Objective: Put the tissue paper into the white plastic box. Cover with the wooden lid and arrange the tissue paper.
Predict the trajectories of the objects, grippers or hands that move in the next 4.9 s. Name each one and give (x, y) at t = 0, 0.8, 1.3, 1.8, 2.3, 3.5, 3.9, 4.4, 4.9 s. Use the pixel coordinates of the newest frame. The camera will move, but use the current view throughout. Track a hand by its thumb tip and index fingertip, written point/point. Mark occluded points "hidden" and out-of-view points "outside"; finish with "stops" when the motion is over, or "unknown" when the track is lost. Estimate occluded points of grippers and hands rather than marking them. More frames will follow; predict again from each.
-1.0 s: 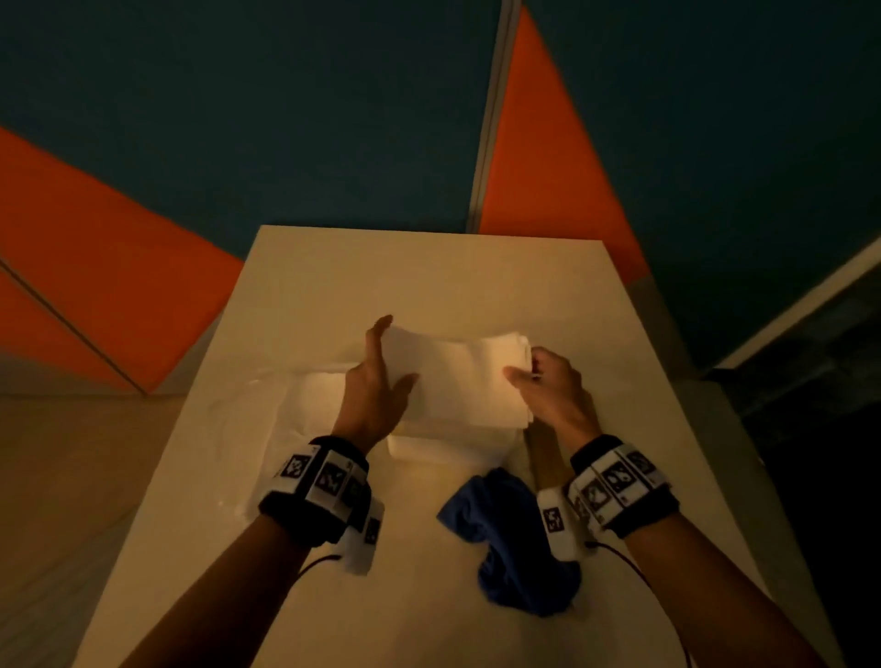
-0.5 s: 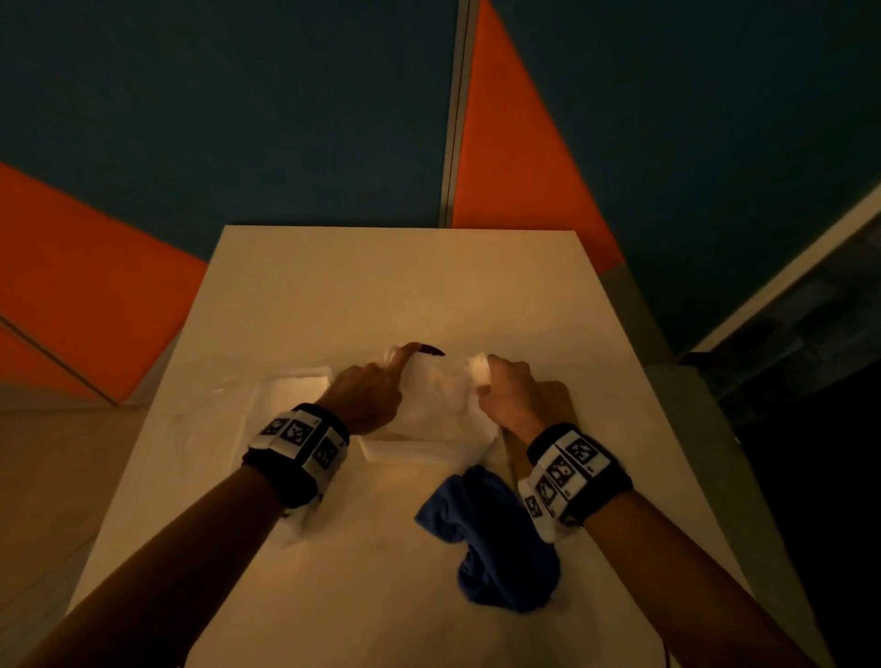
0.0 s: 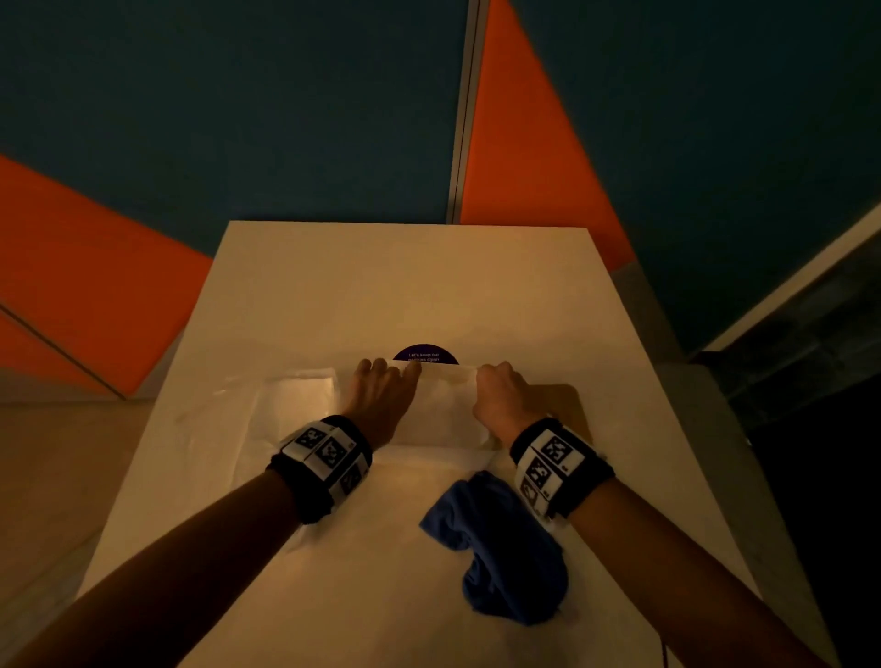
slotted wooden lid: (557, 416) (557, 416) (557, 416) (577, 440) (439, 413) (443, 410) (442, 406) stops
left hand: (389, 401)/(407, 362) (388, 431)/(392, 398) (405, 430)/(418, 391) (366, 404)/(361, 387) (352, 372)/(363, 400) (378, 393)/(368, 395) (374, 386)/(371, 377) (387, 353)/(384, 344) (388, 362)/(389, 355)
right hand: (483, 396)/(482, 386) (486, 424)/(483, 407) (498, 396)/(496, 371) (521, 467)/(544, 444) (463, 440)/(444, 393) (471, 448)/(444, 403) (470, 447)/(447, 400) (464, 385)/(478, 347) (490, 378)/(498, 358)

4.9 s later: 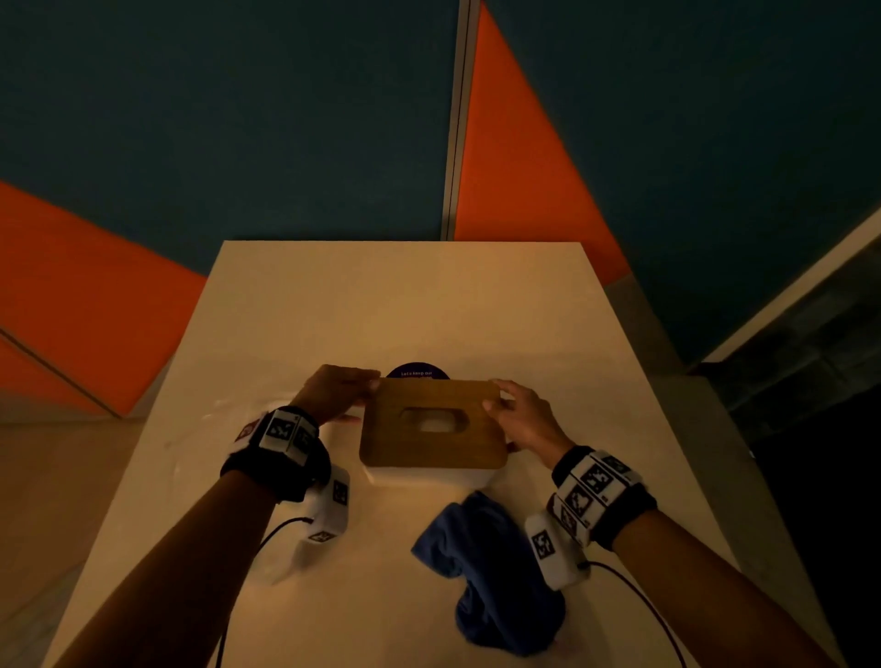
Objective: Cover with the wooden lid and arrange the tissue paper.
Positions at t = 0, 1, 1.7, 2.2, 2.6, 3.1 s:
stack of white tissue paper: (435, 424) hidden (453, 426) (444, 423) stops
left hand: (379, 382)/(380, 375) (456, 422)/(487, 391) (429, 416)/(435, 411) (434, 391)/(446, 403) (427, 411)/(425, 396) (432, 403)/(437, 391)
right hand: (482, 398)/(490, 377) (431, 502)/(426, 444) (425, 492)/(422, 449) stops

